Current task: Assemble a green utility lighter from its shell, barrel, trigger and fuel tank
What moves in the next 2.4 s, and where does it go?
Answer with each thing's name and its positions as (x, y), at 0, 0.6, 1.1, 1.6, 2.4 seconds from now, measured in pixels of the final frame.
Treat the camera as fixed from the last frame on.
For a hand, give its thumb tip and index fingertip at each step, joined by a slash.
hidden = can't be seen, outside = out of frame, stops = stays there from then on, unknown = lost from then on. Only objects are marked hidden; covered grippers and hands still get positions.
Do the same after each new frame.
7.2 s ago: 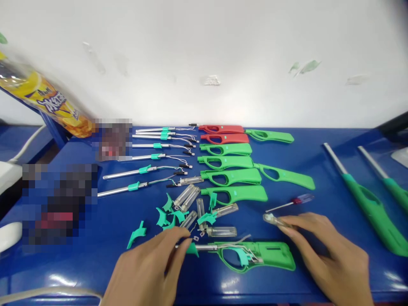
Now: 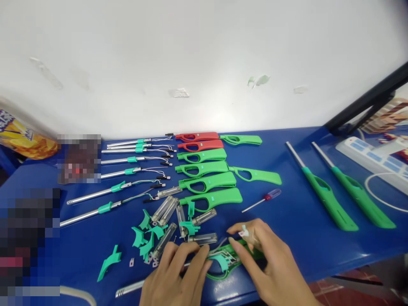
metal barrel with teal collar and wires: (175, 271) (153, 273) (159, 272) (163, 271) (164, 272)
clear fuel tank: (249, 235) (253, 249) (250, 248) (241, 249) (239, 250)
small metal valve lever: (244, 232) (248, 248) (244, 249) (232, 249) (231, 249)
left hand: (200, 270)/(207, 254) (209, 259)/(215, 243) (207, 255)/(221, 244) (206, 261)/(222, 253) (208, 257)/(222, 246)
right hand: (235, 239)/(244, 250) (233, 244)/(239, 258) (259, 245)/(253, 256) (245, 244)/(241, 255) (241, 248)/(238, 252)

